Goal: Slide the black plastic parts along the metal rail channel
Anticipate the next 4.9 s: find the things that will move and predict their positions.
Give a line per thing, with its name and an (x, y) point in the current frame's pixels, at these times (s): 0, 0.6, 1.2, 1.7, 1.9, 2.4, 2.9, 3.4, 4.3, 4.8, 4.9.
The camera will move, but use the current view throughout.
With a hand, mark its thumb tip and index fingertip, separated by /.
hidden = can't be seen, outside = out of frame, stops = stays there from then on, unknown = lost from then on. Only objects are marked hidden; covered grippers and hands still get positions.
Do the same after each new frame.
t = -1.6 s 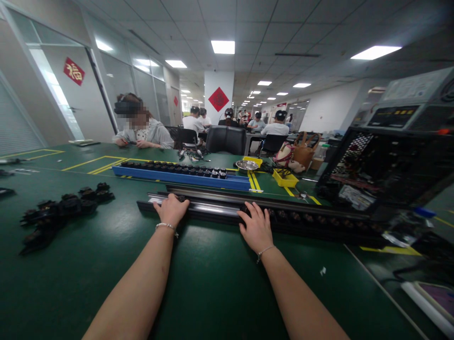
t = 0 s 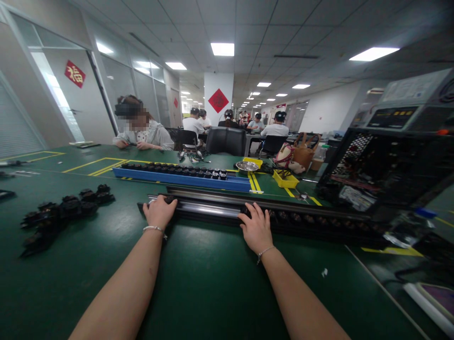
black plastic socket module: (169, 199) (166, 199) (164, 199) (163, 199) (162, 198) (159, 198) (156, 198) (151, 199) (145, 198) (141, 197) (140, 197)
left hand: (176, 200)/(168, 201) (172, 199)/(164, 199) (172, 201)/(164, 197) (170, 200)/(162, 196) (169, 200)/(160, 196) (166, 200)/(156, 196) (162, 199)/(152, 195) (159, 198)/(149, 196) (153, 198)/(144, 197) (149, 198)/(142, 200) (148, 198)/(140, 199)

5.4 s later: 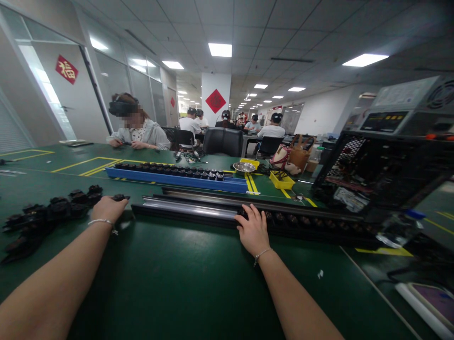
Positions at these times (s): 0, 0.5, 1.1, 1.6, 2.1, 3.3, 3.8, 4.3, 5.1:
black plastic socket module: (118, 198) (65, 208) (75, 214) stops
black plastic socket module: (241, 212) (241, 212) (241, 212) (241, 212) (243, 213) (233, 212) (232, 211) (230, 211) (228, 211)
left hand: (130, 200)/(117, 203) (73, 212)/(54, 208) (85, 213)/(73, 212) (177, 189)/(174, 184) (246, 220)/(243, 208) (236, 215)/(233, 208) (234, 214)/(231, 207) (234, 214)/(229, 205) (233, 214)/(227, 202)
right hand: (241, 227)/(234, 220) (241, 227)/(234, 220) (241, 227)/(234, 219) (248, 224)/(243, 207) (250, 220)/(247, 209) (248, 222)/(242, 221) (245, 223)/(240, 216) (242, 227)/(237, 219) (242, 227)/(238, 219)

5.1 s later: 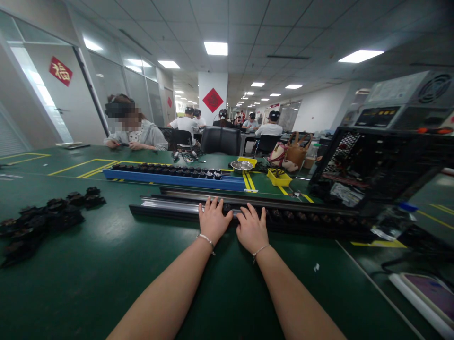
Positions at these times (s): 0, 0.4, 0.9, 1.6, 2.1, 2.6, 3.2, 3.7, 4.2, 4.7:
black plastic socket module: (226, 209) (225, 209) (223, 209) (220, 208) (217, 208) (214, 207) (212, 206) (212, 206) (209, 206) (207, 206)
left hand: (231, 211)/(224, 200) (230, 211)/(223, 200) (229, 210)/(222, 200) (225, 210)/(219, 200) (222, 209)/(216, 199) (219, 209)/(213, 199) stops

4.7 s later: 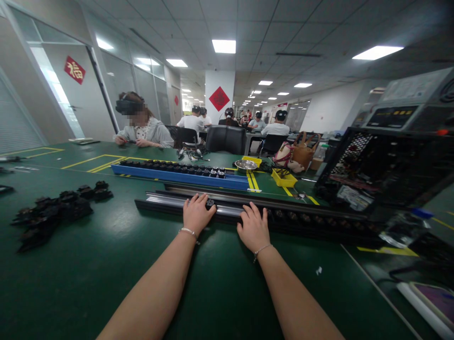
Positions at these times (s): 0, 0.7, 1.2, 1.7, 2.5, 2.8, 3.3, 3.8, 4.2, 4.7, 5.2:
black plastic socket module: (209, 203) (208, 203) (204, 202) (199, 201) (198, 201) (198, 201) (196, 200) (195, 200) (195, 200) (194, 201) (191, 200)
left hand: (213, 205)/(209, 196) (212, 205)/(209, 197) (208, 204)/(205, 196) (204, 204)/(201, 196) (202, 203)/(198, 196) (202, 203)/(197, 196) (201, 203)/(192, 195) (200, 203)/(192, 200) (200, 203)/(192, 201) (201, 203)/(191, 202) (195, 202)/(188, 201)

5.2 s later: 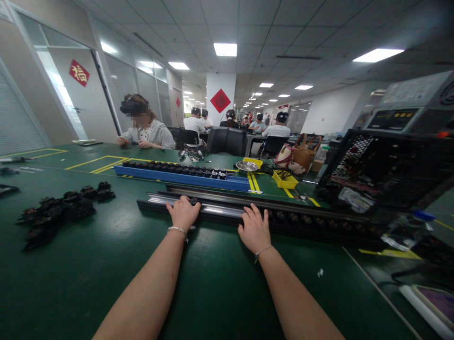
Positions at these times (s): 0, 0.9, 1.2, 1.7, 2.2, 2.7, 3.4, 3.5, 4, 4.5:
black plastic socket module: (193, 201) (189, 200) (188, 200) (188, 200) (185, 200) (184, 200) (182, 200) (181, 199) (177, 199) (176, 199)
left hand: (197, 203)/(190, 202) (192, 202)/(185, 201) (192, 202)/(185, 202) (192, 202)/(185, 202) (189, 201)/(182, 201) (188, 201)/(181, 202) (185, 201)/(176, 201) (184, 201)/(176, 200) (181, 201)/(172, 198) (180, 200)/(171, 196)

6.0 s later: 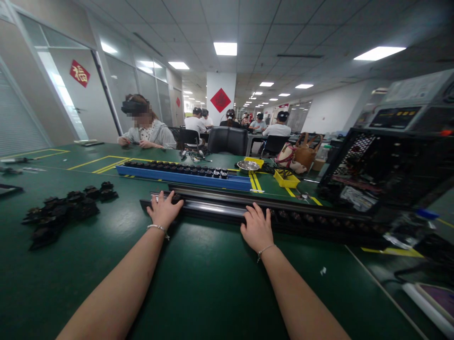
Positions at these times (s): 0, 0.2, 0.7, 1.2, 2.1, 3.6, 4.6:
black plastic socket module: (175, 198) (175, 198) (171, 198) (168, 198) (164, 197) (157, 197) (152, 195)
left hand: (182, 200)/(173, 193) (182, 200)/(173, 193) (177, 199)/(167, 193) (174, 198)/(166, 193) (170, 198)/(161, 194) (162, 196)/(153, 194) (156, 195)/(149, 194)

